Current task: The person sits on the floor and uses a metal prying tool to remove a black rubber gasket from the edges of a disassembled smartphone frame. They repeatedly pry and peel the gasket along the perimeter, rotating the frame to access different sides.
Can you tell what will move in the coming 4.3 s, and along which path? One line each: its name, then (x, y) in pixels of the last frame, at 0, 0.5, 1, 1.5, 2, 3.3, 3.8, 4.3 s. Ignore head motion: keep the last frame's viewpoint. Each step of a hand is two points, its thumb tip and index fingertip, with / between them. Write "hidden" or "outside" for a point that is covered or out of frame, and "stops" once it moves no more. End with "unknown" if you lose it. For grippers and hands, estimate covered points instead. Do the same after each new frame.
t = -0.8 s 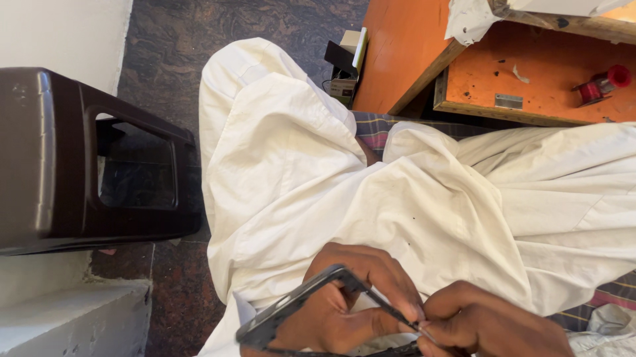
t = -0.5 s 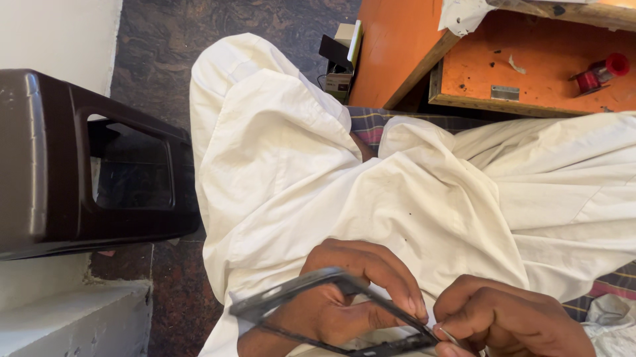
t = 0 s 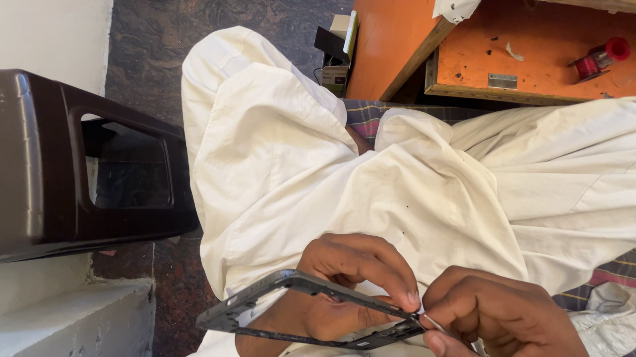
black smartphone frame: (310, 312) (310, 301) (313, 301) (311, 298) (302, 311) (312, 324) (325, 337) (302, 327)
metal prying tool: (438, 327) (434, 313) (431, 310) (427, 308) (423, 314) (433, 332) (435, 324) (426, 324)
left hand: (405, 319)/(404, 306) (399, 306)/(398, 300) (389, 301)/(400, 300) (394, 303)/(400, 298) (396, 309)/(401, 306) (396, 333)/(402, 320) (404, 320)/(404, 311) (400, 322)/(399, 314)
right hand: (431, 335)/(433, 327) (432, 326)/(431, 314) (430, 326)/(428, 313) (427, 322)/(433, 316) (413, 319)/(428, 323) (433, 344)/(431, 329) (438, 335)/(424, 319) (423, 334)/(419, 325)

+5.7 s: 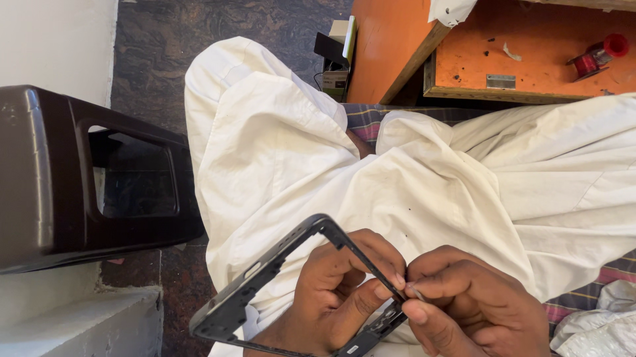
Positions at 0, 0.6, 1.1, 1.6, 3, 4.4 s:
black smartphone frame: (300, 296) (301, 292) (298, 290) (297, 280) (372, 311) (393, 308)
metal prying tool: (420, 297) (417, 295) (411, 289) (435, 309) (411, 285) (442, 288)
left hand: (392, 285)/(397, 285) (393, 284)/(397, 282) (387, 280)/(390, 281) (383, 264)/(386, 260) (381, 261)/(378, 257) (397, 255)/(399, 251)
right hand: (418, 302)/(419, 293) (411, 298)/(412, 295) (406, 294)/(407, 291) (410, 309)/(410, 272) (416, 288)/(411, 278) (431, 293)/(426, 281)

